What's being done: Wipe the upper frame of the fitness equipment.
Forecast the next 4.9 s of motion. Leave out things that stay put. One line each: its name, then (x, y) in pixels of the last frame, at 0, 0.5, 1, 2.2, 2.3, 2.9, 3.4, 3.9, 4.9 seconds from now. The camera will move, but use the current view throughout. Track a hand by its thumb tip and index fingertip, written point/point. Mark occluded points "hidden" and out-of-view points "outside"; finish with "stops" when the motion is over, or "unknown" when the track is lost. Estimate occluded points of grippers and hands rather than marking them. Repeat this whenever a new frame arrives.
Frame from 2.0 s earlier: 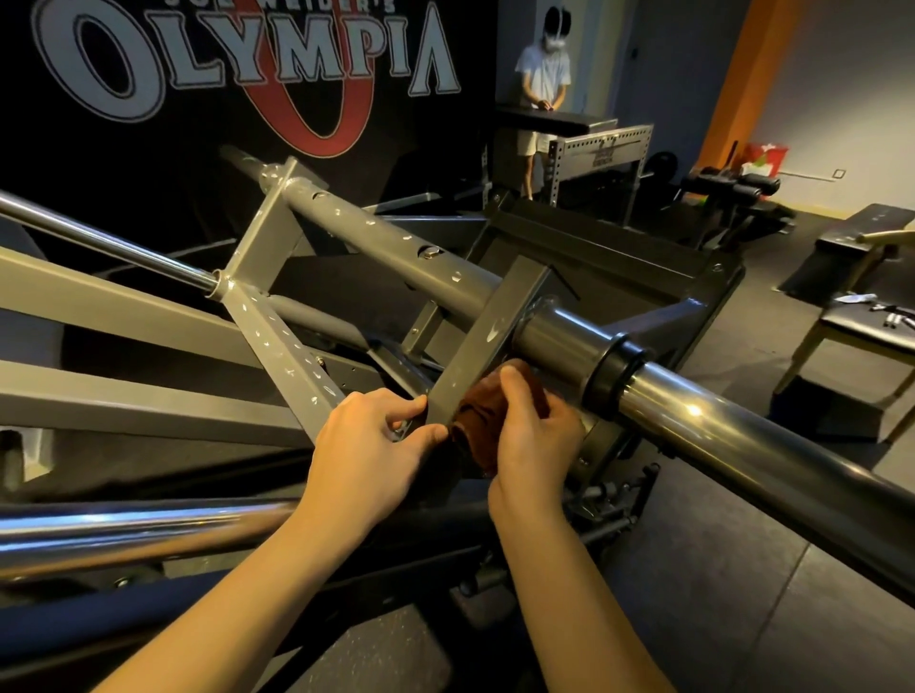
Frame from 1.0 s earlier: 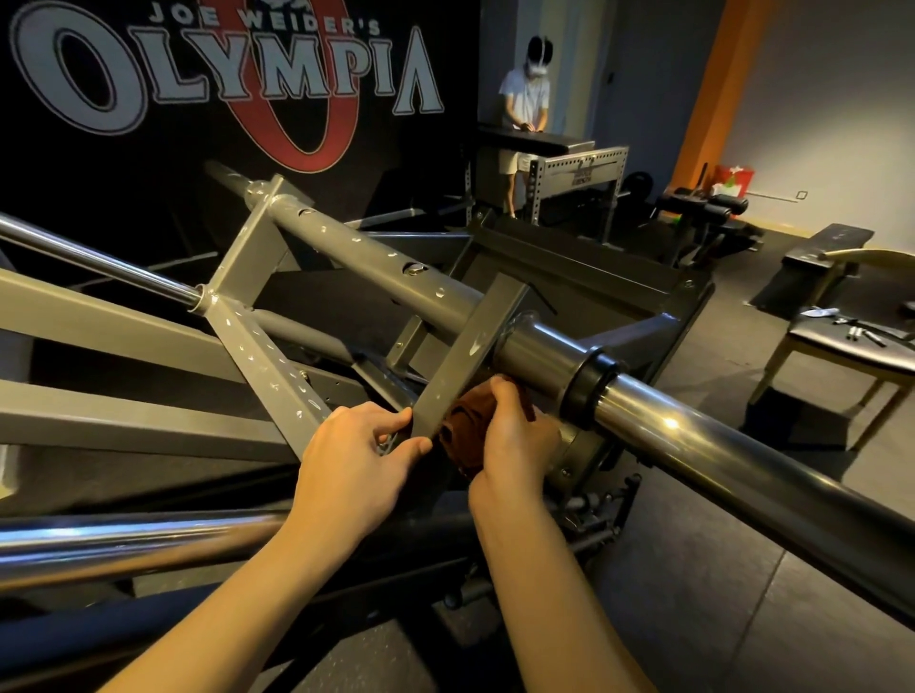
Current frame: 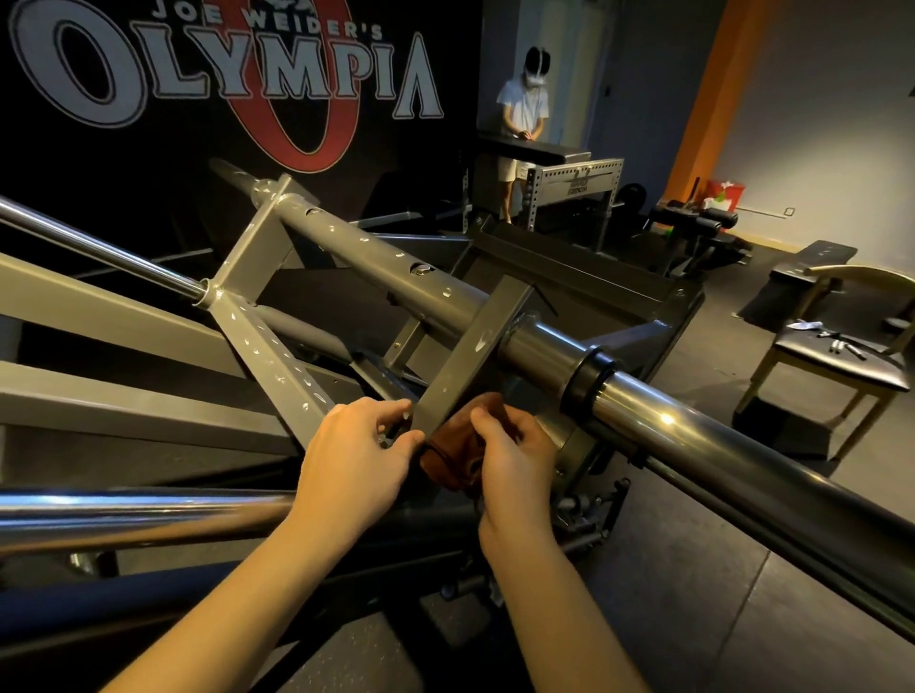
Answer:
reddish-brown cleaning cloth: (457, 443) (503, 422) (465, 451) (466, 450) (457, 441) (411, 436) (390, 375) (449, 355) (468, 356)
left hand: (423, 423)/(414, 385) (434, 439)/(426, 403) (427, 441)/(428, 410) (428, 448)/(433, 417) (445, 471)/(449, 428) (383, 408)/(394, 403) (382, 333)/(396, 338) (459, 316)/(459, 309) (466, 336)/(474, 317)
right hand: (479, 408)/(486, 400) (531, 403)/(558, 405) (483, 439)/(505, 433) (471, 453)/(492, 431) (469, 446)/(476, 423) (448, 427)/(465, 385) (438, 333)/(443, 330) (510, 321)/(512, 262) (513, 306)/(501, 263)

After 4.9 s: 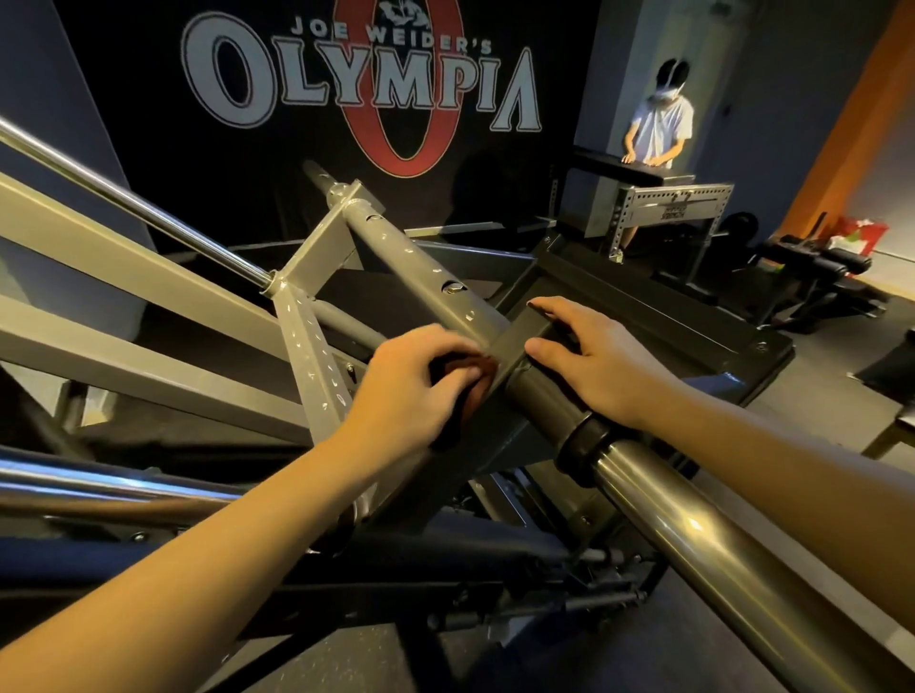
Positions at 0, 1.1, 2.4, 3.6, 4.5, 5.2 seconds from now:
reddish-brown cleaning cloth: (470, 387) (490, 378) (391, 460) (401, 443) (465, 323) (437, 288)
left hand: (473, 366)/(484, 347) (491, 349)/(503, 330) (392, 430)/(394, 413) (402, 434)/(407, 420) (472, 309)/(477, 290) (439, 271)/(450, 261)
right hand: (530, 340)/(528, 292) (553, 328)/(530, 297) (531, 333)/(531, 290) (509, 354)/(527, 293) (504, 294)/(508, 302) (513, 299)/(493, 321)

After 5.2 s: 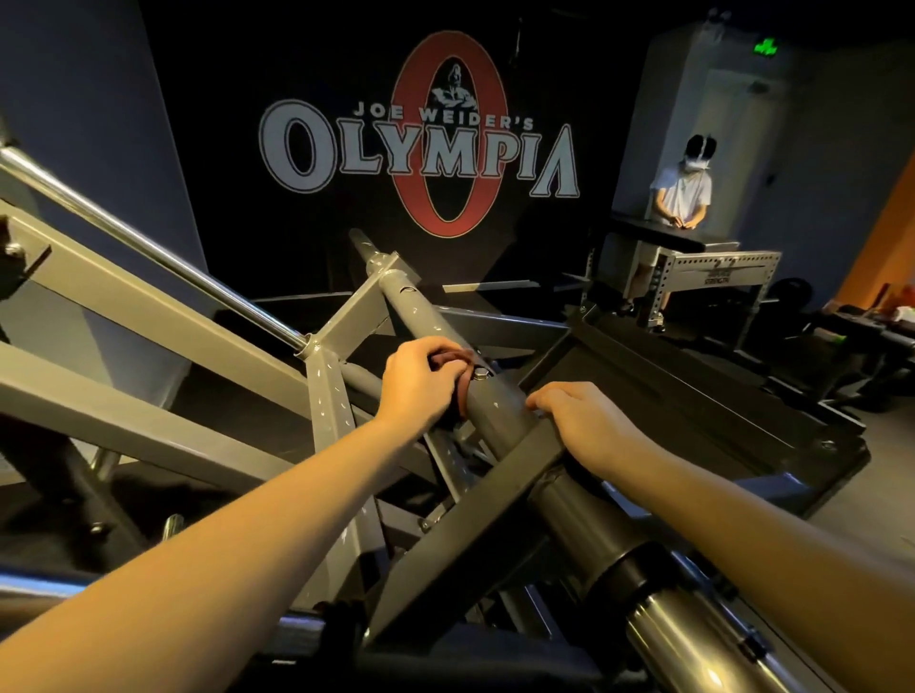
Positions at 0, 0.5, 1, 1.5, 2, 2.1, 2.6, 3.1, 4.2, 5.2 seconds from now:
reddish-brown cleaning cloth: (460, 374) (483, 382) (495, 415) (462, 403) (466, 364) (465, 364) (468, 355) (477, 348) (413, 326) (435, 328)
left hand: (463, 356)/(475, 349) (494, 385)/(502, 369) (505, 403)/(513, 385) (462, 393)/(466, 374) (470, 355)/(477, 347) (474, 354)/(480, 346) (470, 349)/(486, 341) (483, 345)/(496, 340) (422, 323)/(424, 309) (435, 326)/(447, 313)
right hand: (540, 392)/(517, 414) (539, 394)/(527, 420) (538, 395)/(526, 421) (489, 411)/(503, 389) (449, 415)/(477, 369) (450, 417)/(475, 372) (452, 419)/(475, 377) (455, 418)/(473, 377) (441, 398)/(469, 362) (410, 373)/(452, 349)

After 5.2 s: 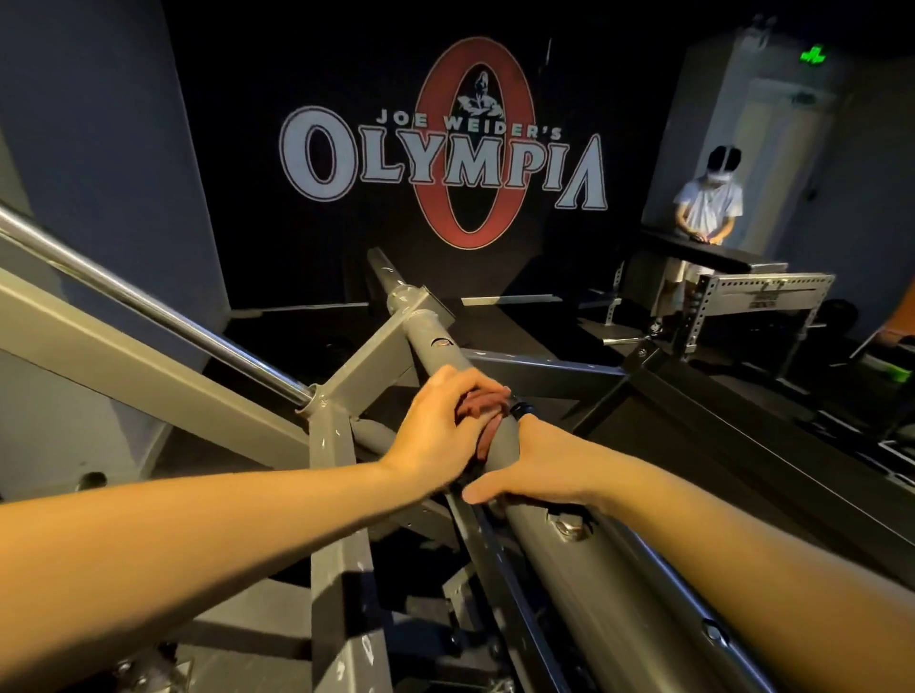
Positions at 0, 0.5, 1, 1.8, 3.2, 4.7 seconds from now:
reddish-brown cleaning cloth: (483, 416) (440, 366) (419, 331) (433, 308) (453, 331) (473, 481)
left hand: (483, 412)/(501, 395) (446, 364)/(448, 358) (424, 327)/(428, 319) (433, 310)/(433, 297) (441, 308)/(448, 299) (414, 381)/(433, 361)
right hand: (452, 500)/(503, 436) (467, 479)/(505, 435) (443, 440)/(483, 408) (443, 432)/(478, 406) (451, 318)/(454, 322) (480, 444)/(470, 460)

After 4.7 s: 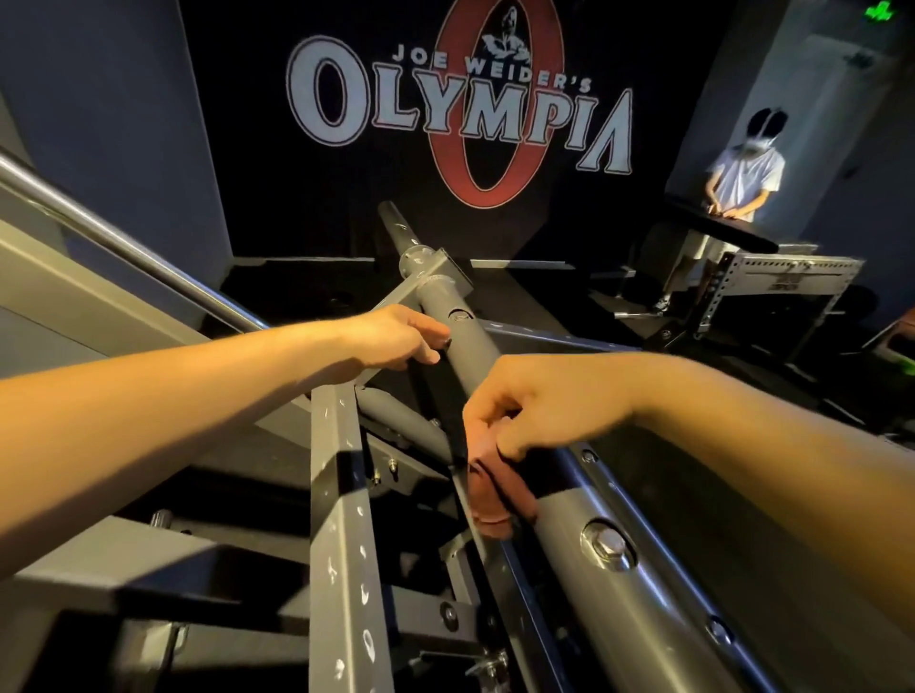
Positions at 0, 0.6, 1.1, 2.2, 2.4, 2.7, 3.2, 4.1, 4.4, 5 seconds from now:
reddish-brown cleaning cloth: (496, 483) (529, 457) (447, 345) (316, 406) (308, 429) (316, 420) (320, 430) (318, 380) (312, 471) (322, 466)
left hand: (429, 357)/(451, 335) (465, 374)/(467, 356) (452, 295)/(440, 319) (315, 399)/(321, 394) (308, 425)/(314, 418) (316, 411)/(321, 409) (322, 420)/(323, 424) (316, 375)/(326, 378) (320, 453)/(330, 452) (325, 461)/(330, 462)
right hand: (506, 441)/(494, 459) (555, 432)/(528, 442) (461, 322)/(448, 319) (409, 329)/(405, 317) (408, 328)/(408, 304) (407, 325)/(410, 304) (405, 325)/(413, 303) (409, 327)/(422, 289) (406, 329)/(417, 296) (410, 328)/(424, 299)

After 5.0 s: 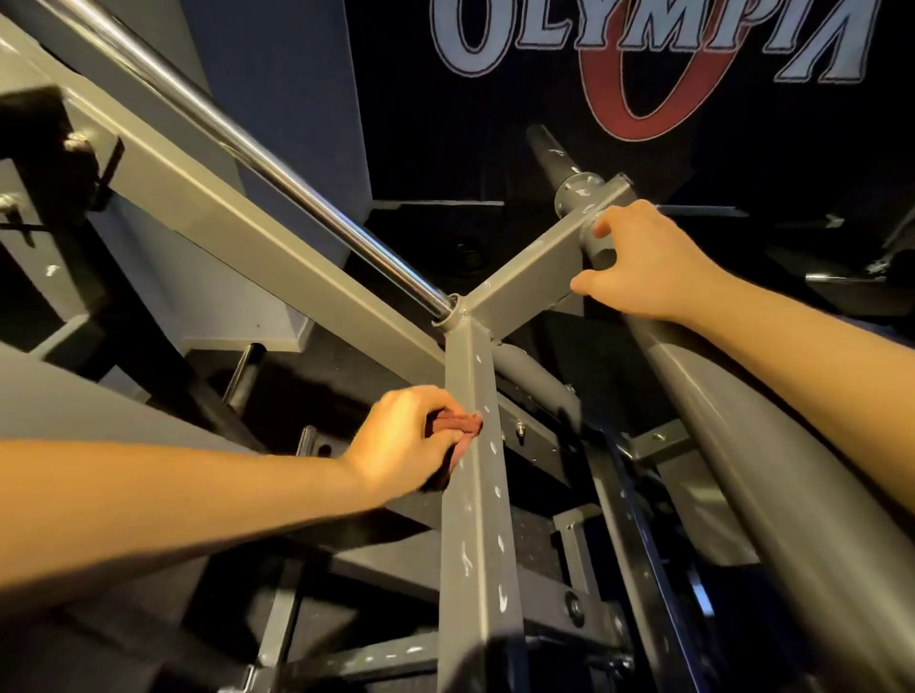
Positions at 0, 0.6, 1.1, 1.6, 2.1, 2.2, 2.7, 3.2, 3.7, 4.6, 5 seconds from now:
reddish-brown cleaning cloth: (456, 433) (448, 468) (444, 449) (461, 437) (458, 420) (459, 527) (452, 508) (456, 542) (444, 526) (447, 498) (434, 491)
left hand: (459, 427)/(465, 430) (459, 460)/(458, 469) (456, 439)/(454, 447) (459, 435)/(474, 443) (455, 422)/(456, 436) (464, 522)/(464, 530) (460, 505)/(450, 518) (466, 540)/(450, 544) (451, 517)/(443, 526) (461, 485)/(468, 490) (442, 485)/(437, 512)
right hand: (573, 278)/(595, 240) (571, 277)/(592, 242) (570, 277)/(591, 237) (572, 279)/(589, 243) (571, 279)/(590, 246) (569, 279)/(588, 243) (583, 288)/(604, 239) (613, 394)/(647, 295) (615, 400)/(640, 322) (614, 396)/(633, 330) (616, 397)/(630, 338)

